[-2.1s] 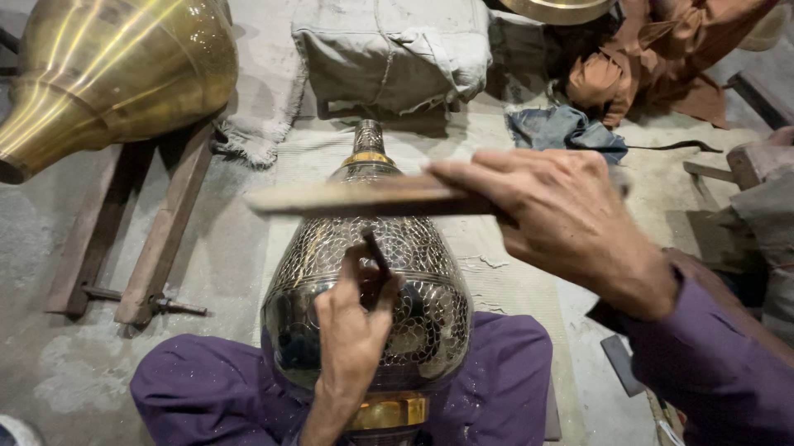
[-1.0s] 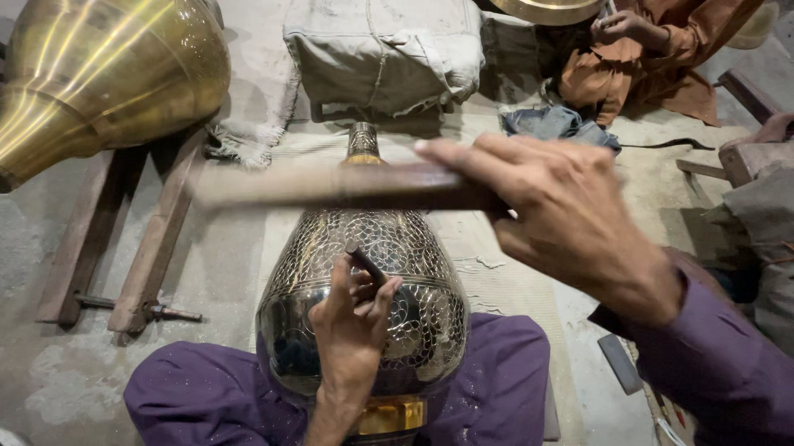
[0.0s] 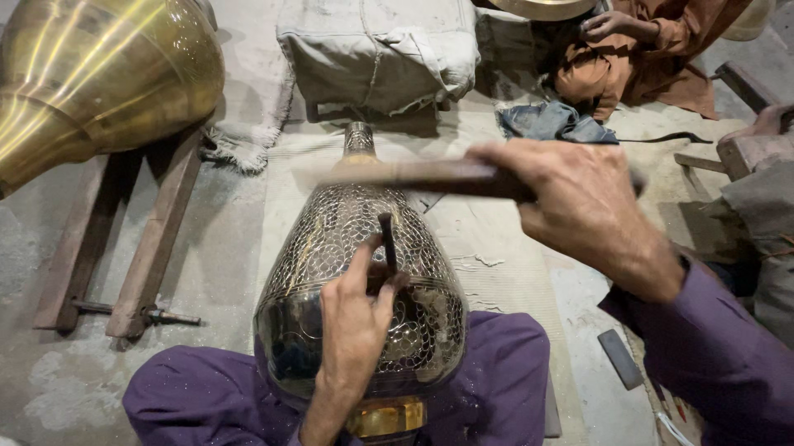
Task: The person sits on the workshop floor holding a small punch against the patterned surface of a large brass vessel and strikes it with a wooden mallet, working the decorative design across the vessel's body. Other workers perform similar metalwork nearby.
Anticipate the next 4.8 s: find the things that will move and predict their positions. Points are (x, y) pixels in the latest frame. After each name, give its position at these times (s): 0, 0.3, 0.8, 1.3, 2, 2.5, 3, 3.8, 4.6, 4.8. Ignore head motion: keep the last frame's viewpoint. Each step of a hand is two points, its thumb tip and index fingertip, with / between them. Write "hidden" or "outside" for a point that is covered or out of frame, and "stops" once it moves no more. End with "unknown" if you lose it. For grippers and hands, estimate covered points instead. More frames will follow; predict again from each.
wooden mallet stick: (469, 178) (447, 143) (459, 148) (475, 154) (540, 272) (551, 320) (539, 327) (584, 307) (532, 291) (519, 286)
small dark metal punch: (388, 244) (396, 243) (401, 242) (409, 244) (437, 255) (453, 297) (453, 301) (450, 285) (440, 267) (435, 259)
left hand: (390, 274)/(382, 241) (391, 273)/(389, 236) (399, 276)/(395, 234) (408, 276)/(405, 235) (417, 284)/(445, 241) (427, 289)/(460, 290) (421, 308)/(459, 293) (417, 298)/(451, 276) (409, 287)/(440, 259) (412, 284)/(440, 250)
right hand: (514, 173)/(478, 150) (532, 189)/(501, 148) (544, 195)/(511, 155) (541, 218)/(523, 176) (521, 344)/(545, 304) (509, 361)/(522, 352) (506, 354)/(518, 348) (508, 341)/(515, 340) (502, 339)/(514, 328) (509, 340)/(527, 327)

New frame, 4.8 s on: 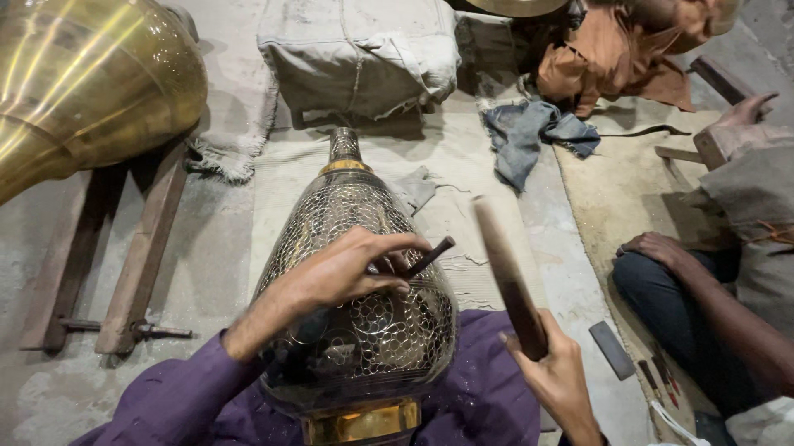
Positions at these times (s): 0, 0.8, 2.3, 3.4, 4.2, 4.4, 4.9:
wooden mallet stick: (511, 282) (499, 287) (489, 325) (516, 275) (455, 241) (456, 190) (470, 200)
small dark metal punch: (427, 260) (438, 278) (453, 308) (438, 281) (385, 258) (384, 260) (403, 256)
left hand: (405, 286)/(431, 251) (398, 288)/(437, 266) (419, 313)/(455, 302) (413, 303)/(438, 267) (390, 287)/(381, 245) (386, 290)/(380, 256) (400, 289)/(400, 250)
right hand: (504, 337)/(521, 323) (526, 349)/(521, 321) (475, 371)/(491, 341) (495, 330)/(505, 301) (517, 269)/(492, 231) (515, 245)/(484, 195) (511, 254)/(484, 212)

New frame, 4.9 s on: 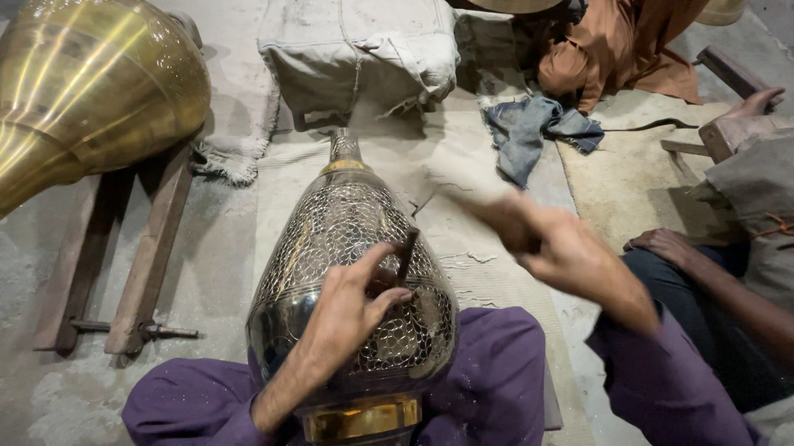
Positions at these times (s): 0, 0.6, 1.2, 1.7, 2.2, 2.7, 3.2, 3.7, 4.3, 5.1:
wooden mallet stick: (471, 198) (489, 245) (564, 280) (478, 329) (594, 353) (560, 313) (560, 243) (486, 283) (517, 255) (558, 334)
small dark metal punch: (406, 255) (428, 267) (445, 292) (459, 298) (464, 325) (455, 299) (425, 266) (427, 267) (438, 272) (456, 305)
left hand: (403, 288)/(402, 249) (415, 301)/(428, 258) (421, 320)/(450, 281) (425, 310)/(460, 293) (427, 323)/(465, 320) (426, 290)/(460, 279) (412, 296)/(424, 261) (420, 297)/(428, 255) (425, 301)/(440, 264) (423, 320)/(455, 292)
right hand: (514, 252)/(486, 210) (519, 296)/(517, 259) (500, 331)/(511, 318) (502, 372)/(504, 334) (512, 364)/(529, 355) (506, 350)/(517, 335) (520, 306)/(533, 277) (522, 319)/(516, 279) (520, 317)/(532, 272) (506, 370)/(528, 349)

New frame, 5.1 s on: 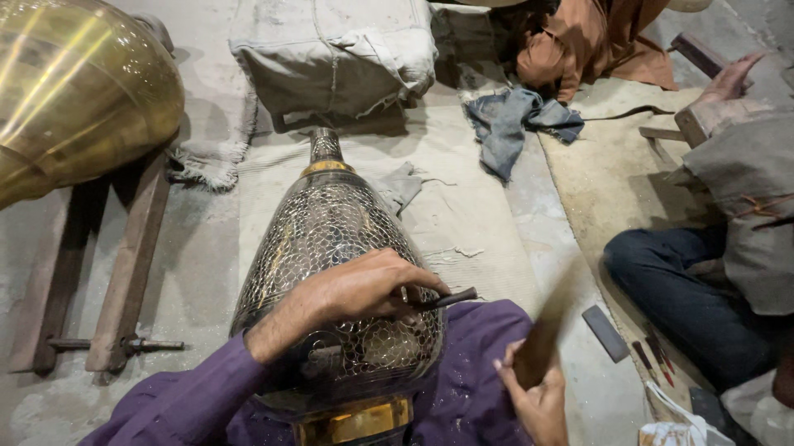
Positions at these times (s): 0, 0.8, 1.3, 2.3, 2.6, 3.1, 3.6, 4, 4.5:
wooden mallet stick: (548, 322) (536, 332) (567, 305) (481, 186) (445, 223) (486, 229) (489, 265) (545, 312) (482, 329)
small dark metal punch: (447, 300) (456, 303) (443, 285) (391, 249) (397, 257) (406, 253) (430, 270) (446, 290) (451, 303)
left hand: (414, 317)/(445, 288) (423, 318)/(454, 293) (421, 319)/(441, 278) (393, 285)/(388, 242) (398, 286)/(396, 244) (398, 289)/(403, 247) (410, 303)/(430, 258) (414, 318)/(442, 280) (413, 301)/(453, 294)
right hand: (500, 361)/(520, 339) (517, 365)/(534, 347) (516, 358)/(530, 330) (520, 249)/(502, 189) (519, 253)/(485, 206) (525, 277)/(500, 216) (522, 324)/(524, 271) (513, 350)/(528, 320) (501, 384)/(504, 335)

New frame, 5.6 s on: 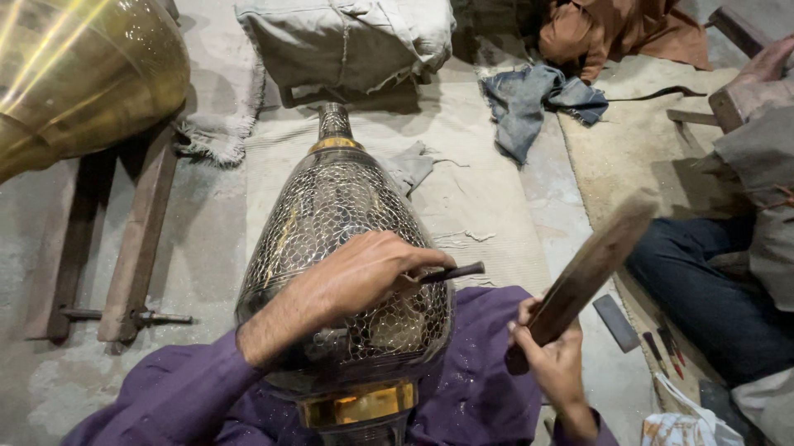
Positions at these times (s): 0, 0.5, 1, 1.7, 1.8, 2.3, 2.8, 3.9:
wooden mallet stick: (586, 275) (552, 196) (526, 165) (478, 240) (475, 225) (473, 140) (498, 143) (507, 280)
small dark metal punch: (452, 273) (420, 237) (413, 235) (388, 220) (388, 221) (395, 223) (408, 224) (439, 246)
left hand: (416, 282)/(450, 259) (404, 272)/(415, 230) (402, 272)/(409, 229) (392, 253)/(383, 211) (391, 252)/(383, 207) (396, 256)/(389, 213) (405, 261)/(406, 219) (419, 277)/(443, 233)
right hand: (514, 325)/(529, 301) (520, 269)/(533, 216) (518, 245)/(525, 194) (521, 276)/(496, 227) (528, 260)/(502, 218) (526, 221)/(511, 153) (509, 234)/(518, 168) (524, 335)/(527, 296)

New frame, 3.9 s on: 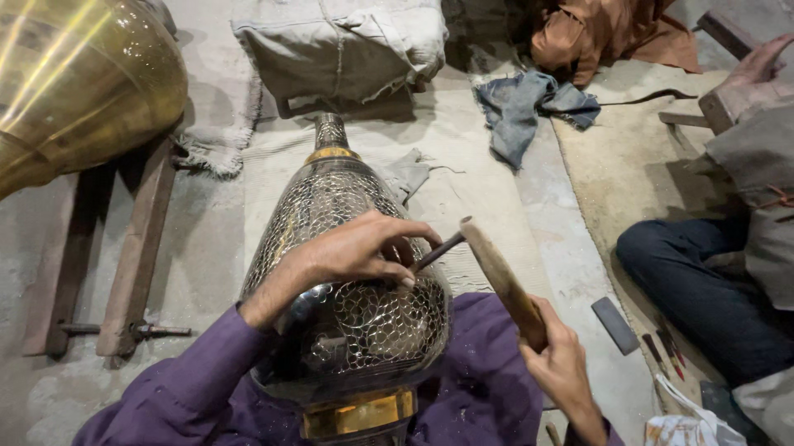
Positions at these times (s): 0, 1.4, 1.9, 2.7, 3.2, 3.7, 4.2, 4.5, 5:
wooden mallet stick: (506, 285) (516, 280) (571, 201) (486, 138) (472, 117) (466, 179) (478, 155) (468, 193) (512, 190)
small dark metal punch: (437, 253) (445, 269) (432, 247) (405, 230) (399, 231) (390, 221) (402, 221) (410, 224) (412, 226)
left hand: (417, 284)/(441, 239) (407, 278)/(450, 256) (411, 279)/(433, 235) (398, 264)/(400, 225) (401, 267)/(396, 224) (394, 254)/(389, 213) (402, 261)/(400, 217) (407, 259)/(406, 218) (406, 266)/(410, 220)
right hand: (525, 339)/(527, 301) (520, 326)/(534, 297) (540, 276)/(559, 239) (508, 227)/(517, 157) (510, 209)/(511, 136) (515, 229)/(502, 173) (519, 228)/(499, 161) (527, 244)/(508, 189) (526, 257)/(519, 191)

